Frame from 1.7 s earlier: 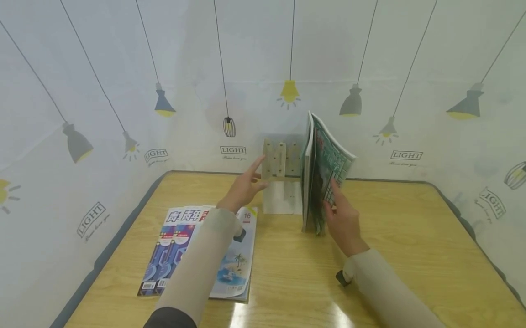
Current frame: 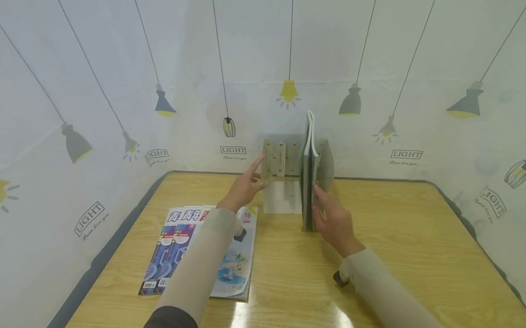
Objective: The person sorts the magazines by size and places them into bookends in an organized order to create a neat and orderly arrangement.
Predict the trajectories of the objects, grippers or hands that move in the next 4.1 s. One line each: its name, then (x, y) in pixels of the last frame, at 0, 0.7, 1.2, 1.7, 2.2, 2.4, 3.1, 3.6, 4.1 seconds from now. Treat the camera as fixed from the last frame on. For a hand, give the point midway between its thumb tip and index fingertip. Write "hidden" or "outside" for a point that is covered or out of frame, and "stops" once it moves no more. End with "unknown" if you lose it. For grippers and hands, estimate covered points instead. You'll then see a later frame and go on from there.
left hand: (267, 169) (267, 168) (267, 168) (267, 168) (267, 168) (268, 169) (249, 192) (239, 209) (228, 217)
right hand: (313, 195) (319, 189) (325, 183) (327, 174) (322, 164) (322, 164) (321, 167) stops

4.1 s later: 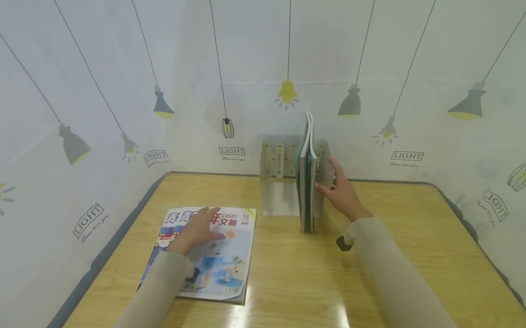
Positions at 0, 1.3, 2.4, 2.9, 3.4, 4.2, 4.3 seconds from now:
light blue magazine with red title: (218, 254) (220, 252) (225, 245) (232, 239) (238, 228) (250, 212) (252, 208)
left hand: (226, 218) (215, 222) (217, 213) (219, 207) (223, 202) (230, 193) (229, 192)

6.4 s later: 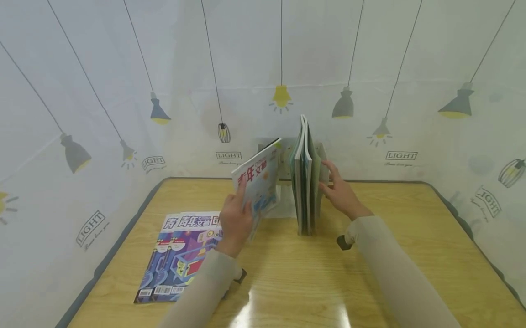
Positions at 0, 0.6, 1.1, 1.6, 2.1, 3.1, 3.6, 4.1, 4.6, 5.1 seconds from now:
light blue magazine with red title: (259, 186) (257, 186) (257, 185) (258, 183) (255, 176) stops
left hand: (248, 187) (247, 189) (243, 193) (246, 190) (249, 184) (251, 179) (249, 184) (220, 180) (210, 195) (206, 212)

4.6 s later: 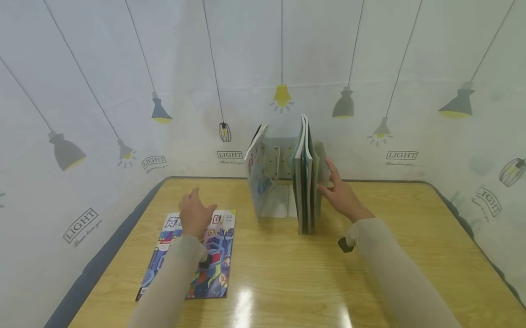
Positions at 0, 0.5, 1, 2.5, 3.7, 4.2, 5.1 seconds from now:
purple illustrated magazine: (210, 254) (210, 254) (210, 254) (202, 253) (207, 244) (214, 241) (233, 219)
left hand: (210, 194) (206, 212) (202, 217) (193, 217) (195, 207) (200, 204) (211, 192)

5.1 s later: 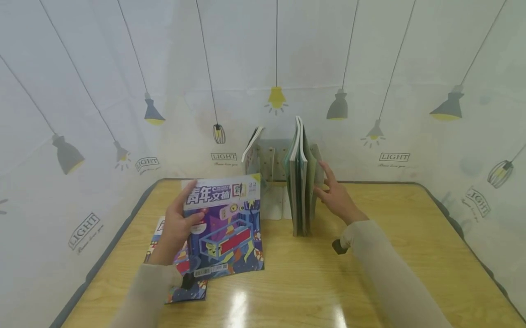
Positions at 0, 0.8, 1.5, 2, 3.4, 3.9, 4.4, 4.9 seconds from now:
purple illustrated magazine: (225, 226) (236, 213) (244, 207) (245, 204) (244, 201) (248, 193) (252, 191) (251, 184)
left hand: (205, 195) (213, 193) (225, 194) (226, 196) (224, 207) (234, 196) (237, 192) (240, 187)

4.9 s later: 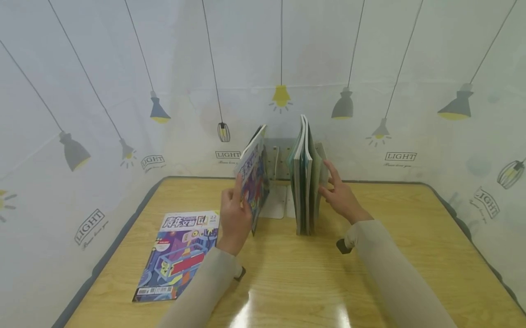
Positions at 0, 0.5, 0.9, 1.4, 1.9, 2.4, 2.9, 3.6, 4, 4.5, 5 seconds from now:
left hand: (244, 185) (246, 181) (247, 179) (248, 179) (248, 180) (248, 186) (238, 186) (229, 191) (220, 195) (207, 201) (199, 209)

